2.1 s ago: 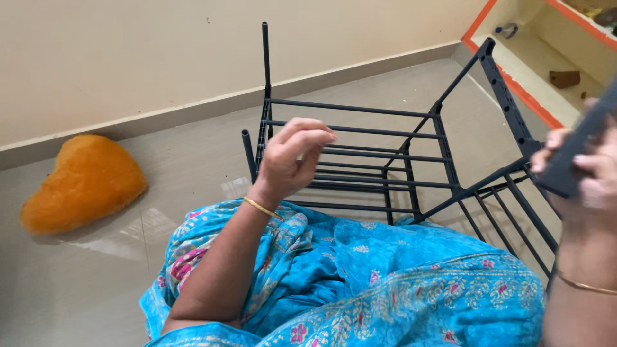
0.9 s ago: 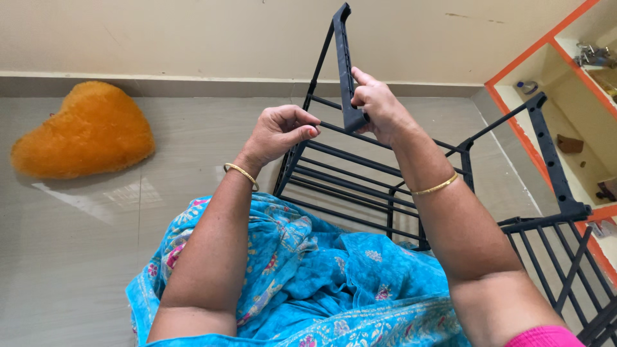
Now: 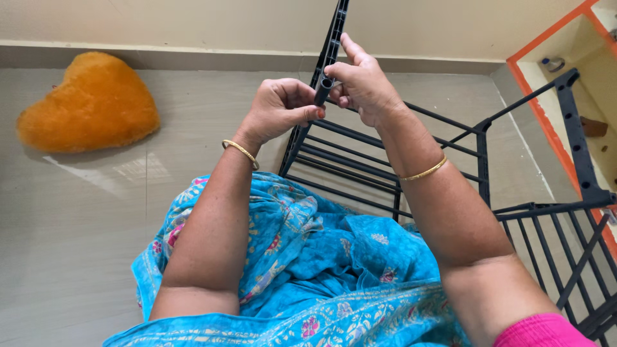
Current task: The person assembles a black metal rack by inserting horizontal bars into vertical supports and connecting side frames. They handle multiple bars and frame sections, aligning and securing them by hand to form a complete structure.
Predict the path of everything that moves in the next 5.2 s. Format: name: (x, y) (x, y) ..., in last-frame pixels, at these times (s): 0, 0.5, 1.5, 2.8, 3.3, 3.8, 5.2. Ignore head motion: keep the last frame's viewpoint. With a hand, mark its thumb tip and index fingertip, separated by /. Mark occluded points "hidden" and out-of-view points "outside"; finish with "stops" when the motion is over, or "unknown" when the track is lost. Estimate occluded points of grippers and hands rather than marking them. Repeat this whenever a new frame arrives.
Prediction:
black plastic side bracket: (334, 43) (328, 34) (360, 50) (320, 50) (289, 61) (278, 76) (273, 85)
black metal rod: (581, 265) (581, 265) (581, 265) hidden (571, 110) (461, 99) (429, 86)
left hand: (320, 112)/(318, 102) (319, 112)/(306, 80) (340, 117)/(332, 98) (283, 100)/(280, 71) (268, 37)/(295, 41) (297, 45)/(308, 21) (299, 56)/(297, 13)
right hand: (328, 71)/(343, 35) (320, 62)/(339, 24) (361, 161)/(368, 140) unknown

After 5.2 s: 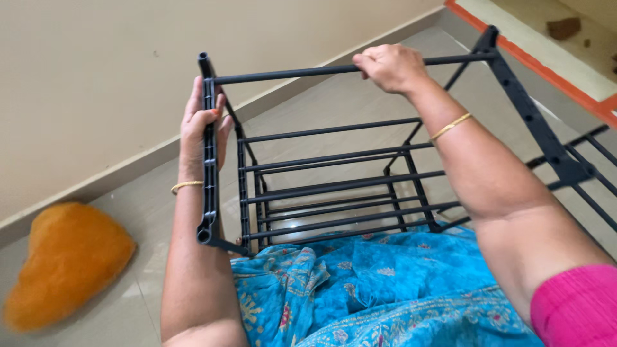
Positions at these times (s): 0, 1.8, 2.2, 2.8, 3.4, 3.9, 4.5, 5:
black plastic side bracket: (209, 147) (244, 96) (239, 101) (232, 118) (232, 118) (223, 117) (203, 109) (224, 100)
black metal rod: (352, 68) (334, 51) stops
black metal rod: hidden outside (483, 86) (408, 98) (400, 78) (369, 81) (355, 59) (355, 59)
left hand: (215, 113)/(197, 79) (236, 114)/(240, 101) (223, 104)/(245, 104) (225, 107)/(240, 102) (229, 107)/(246, 100) (221, 104)/(241, 99) (187, 122)/(208, 114) (209, 127)/(233, 139)
right hand: (357, 58)/(365, 76) outside (524, 121)/(524, 109) (397, 106)/(397, 100) (390, 87)/(407, 79) (371, 78)/(386, 84) (599, 153)/(604, 138) (608, 196)/outside

